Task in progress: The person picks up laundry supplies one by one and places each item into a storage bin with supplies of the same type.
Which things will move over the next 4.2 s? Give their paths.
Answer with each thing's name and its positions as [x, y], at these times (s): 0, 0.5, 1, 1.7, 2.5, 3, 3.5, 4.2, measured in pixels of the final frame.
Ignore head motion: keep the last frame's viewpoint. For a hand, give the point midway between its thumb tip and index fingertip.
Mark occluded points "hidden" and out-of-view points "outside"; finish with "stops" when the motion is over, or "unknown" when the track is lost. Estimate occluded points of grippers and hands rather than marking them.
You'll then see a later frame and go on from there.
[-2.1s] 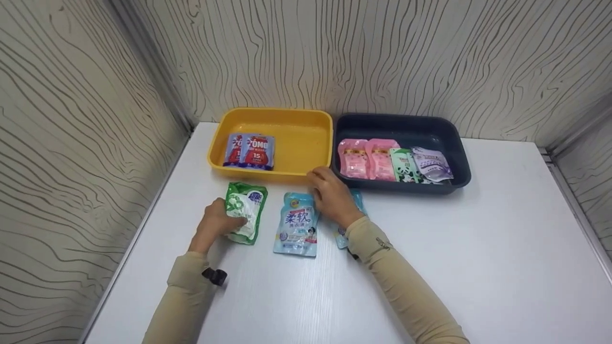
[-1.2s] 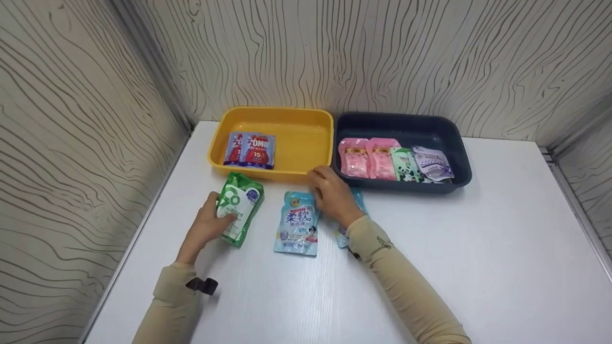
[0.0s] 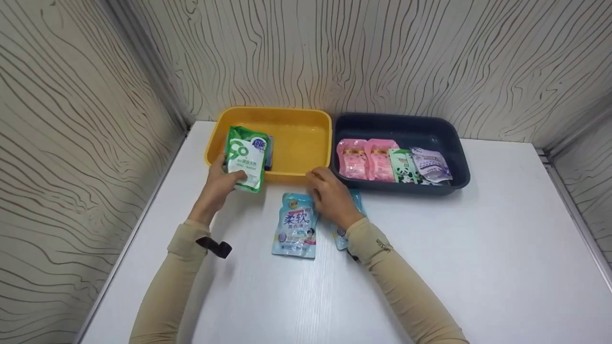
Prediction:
green and white detergent pouch: [246, 159] [260, 147] [269, 144] [276, 146] [272, 154] stops
left hand: [247, 171] [262, 163] [269, 157] [280, 159] [269, 167] [264, 166] [270, 181] [292, 223]

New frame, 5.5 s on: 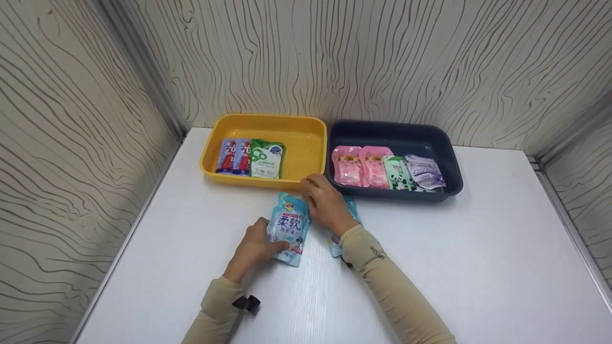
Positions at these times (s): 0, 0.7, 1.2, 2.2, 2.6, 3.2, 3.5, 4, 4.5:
light blue detergent pouch: [288, 228] [281, 227] [273, 217] [271, 171] [271, 160] [268, 151] [269, 149] [272, 150] [277, 152]
left hand: [287, 243] [277, 237] [270, 228] [267, 185] [267, 174] [266, 166] [266, 164] [270, 161] [277, 163]

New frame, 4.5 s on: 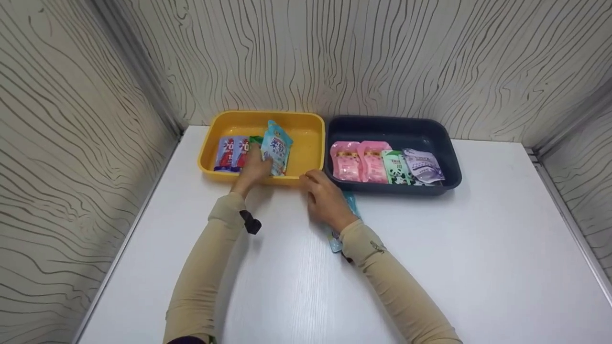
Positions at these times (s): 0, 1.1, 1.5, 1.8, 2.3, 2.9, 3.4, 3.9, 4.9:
light blue detergent pouch: [345, 222] [345, 222] [345, 222] [345, 222] [345, 222] [337, 221] [337, 220] [339, 221] [332, 221]
left hand: [275, 160] [276, 168] [274, 168] [269, 168] [246, 176] [241, 181] stops
right hand: [310, 193] [309, 193] [310, 192] [310, 193] [316, 199] [339, 214] [347, 216] [352, 215] [344, 218]

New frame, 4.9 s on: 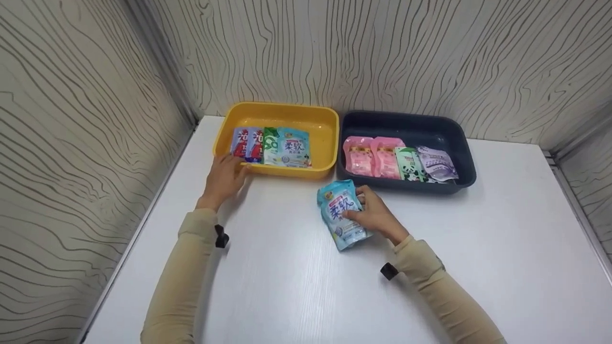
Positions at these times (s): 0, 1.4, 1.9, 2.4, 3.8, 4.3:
light blue detergent pouch: [343, 214] [323, 155] [316, 147] [313, 144] [311, 149] [313, 150]
right hand: [355, 212] [335, 153] [333, 147] [331, 148] [318, 164] [318, 164]

